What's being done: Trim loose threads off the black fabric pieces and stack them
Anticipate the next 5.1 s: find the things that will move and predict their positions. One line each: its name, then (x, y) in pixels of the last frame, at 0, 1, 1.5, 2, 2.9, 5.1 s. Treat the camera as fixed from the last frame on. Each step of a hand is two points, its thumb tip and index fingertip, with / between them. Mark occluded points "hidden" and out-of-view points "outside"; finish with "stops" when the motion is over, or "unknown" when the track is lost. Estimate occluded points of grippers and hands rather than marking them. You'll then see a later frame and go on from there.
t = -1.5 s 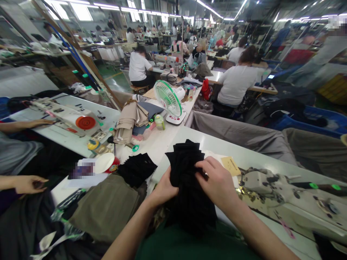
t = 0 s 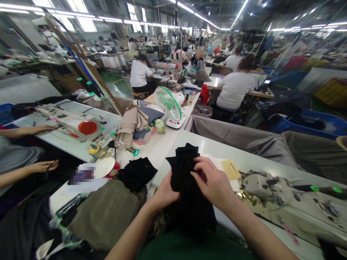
stack of black fabric pieces: (190, 192) (189, 191) (188, 190) (189, 191) (187, 189) outside
left hand: (186, 193)/(183, 169) (184, 193)/(184, 167) (182, 190)/(182, 166) (182, 194)/(186, 176) (181, 190)/(183, 172) (340, 255)/outside
right hand: (195, 171)/(195, 171) (196, 170)/(193, 166) (198, 171)/(195, 165) (198, 173)/(194, 162) (196, 180)/(195, 175) outside

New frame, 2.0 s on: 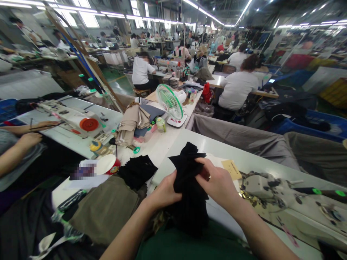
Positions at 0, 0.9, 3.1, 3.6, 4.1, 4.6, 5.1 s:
stack of black fabric pieces: (189, 191) (187, 188) outside outside outside outside outside
left hand: (182, 194)/(186, 176) (181, 189)/(184, 171) outside outside outside outside outside
right hand: (199, 173)/(195, 162) (197, 180)/(195, 175) outside outside outside outside outside

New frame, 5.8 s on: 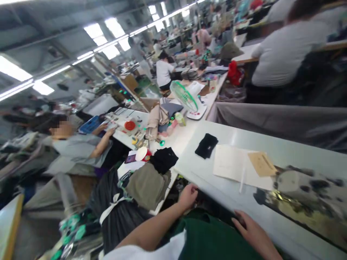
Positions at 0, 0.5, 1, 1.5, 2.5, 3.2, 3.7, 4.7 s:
stack of black fabric pieces: (164, 160) (159, 160) (158, 160) (158, 160) (159, 159) (160, 156) (162, 146) (173, 154)
left hand: (195, 192)/(197, 190) (155, 164)/(153, 164) (156, 164)/(155, 167) (159, 164)/(155, 166) (156, 162)/(155, 164) unknown
right hand: (234, 220)/(231, 214) (176, 167)/(175, 163) (162, 164)/(166, 155) (165, 159)/(167, 156) (164, 160)/(166, 157) (165, 159)/(165, 155) (169, 162)/(165, 154) (187, 165)/(183, 167)

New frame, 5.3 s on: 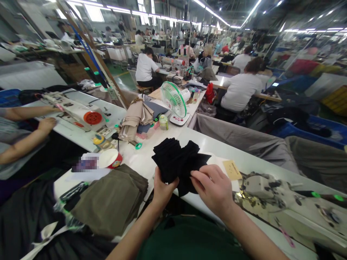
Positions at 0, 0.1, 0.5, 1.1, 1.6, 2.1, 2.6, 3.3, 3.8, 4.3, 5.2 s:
stack of black fabric pieces: (179, 165) (178, 165) (175, 168) (172, 170) (179, 169) (181, 168) (184, 173) (186, 179) (171, 167) (180, 170) (184, 166)
small stack of black fabric pieces: hidden hidden hidden hidden hidden hidden hidden hidden (211, 177) (206, 197) (206, 197)
left hand: (176, 176)/(166, 165) (176, 176)/(166, 165) (174, 179)/(164, 167) (174, 180)/(165, 169) (177, 181)/(170, 165) (179, 176)/(174, 162) (183, 174)/(177, 164) (175, 167)/(181, 169) (169, 161)/(169, 162) (179, 173)/(175, 160) (182, 177)/(178, 160)
right hand: (194, 175)/(191, 173) (195, 175)/(193, 176) (198, 179)/(193, 180) (192, 189)/(191, 190) (193, 179)/(185, 173) (192, 174)/(188, 172) (200, 175)/(193, 162) (194, 176)/(190, 169) (214, 172)/(215, 170) (216, 170)/(223, 162) (190, 179)/(190, 166)

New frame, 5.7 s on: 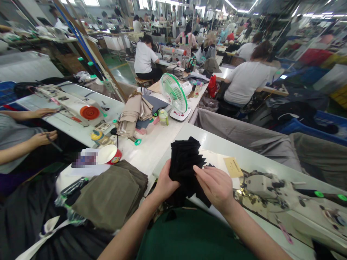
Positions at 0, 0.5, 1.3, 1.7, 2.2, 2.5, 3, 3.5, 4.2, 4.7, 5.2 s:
stack of black fabric pieces: (185, 168) (184, 169) (185, 174) (183, 173) (186, 178) (183, 175) (185, 179) (185, 180) (185, 180) (186, 181) (188, 183)
left hand: (180, 178)/(178, 159) (178, 179)/(177, 160) (178, 181)/(179, 163) (177, 179)/(178, 161) (178, 183)/(182, 164) (176, 179)/(178, 160) (178, 183)/(181, 164) (176, 180)/(180, 163) (177, 179)/(180, 161) (177, 179)/(181, 164) (175, 180)/(184, 166)
right hand: (200, 176)/(193, 167) (197, 172)/(193, 163) (197, 174)/(190, 163) (193, 183)/(192, 181) (198, 169)/(196, 166) (195, 175)/(194, 174) (198, 170)/(196, 166) (201, 171)/(199, 158) (198, 172)/(195, 169) (198, 172)/(197, 173) (201, 168)/(198, 160)

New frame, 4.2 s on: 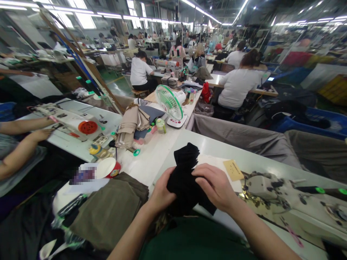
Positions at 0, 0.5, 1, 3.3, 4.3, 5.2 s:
stack of black fabric pieces: (184, 187) (185, 189) (188, 190) (222, 185) outside outside
left hand: (177, 187)/(179, 169) (177, 188)/(180, 172) (175, 189)/(183, 173) (227, 188)/(219, 184) outside outside
right hand: (196, 179)/(192, 176) (196, 178)/(195, 179) (198, 173)/(195, 166) (224, 189)/(224, 189) outside outside

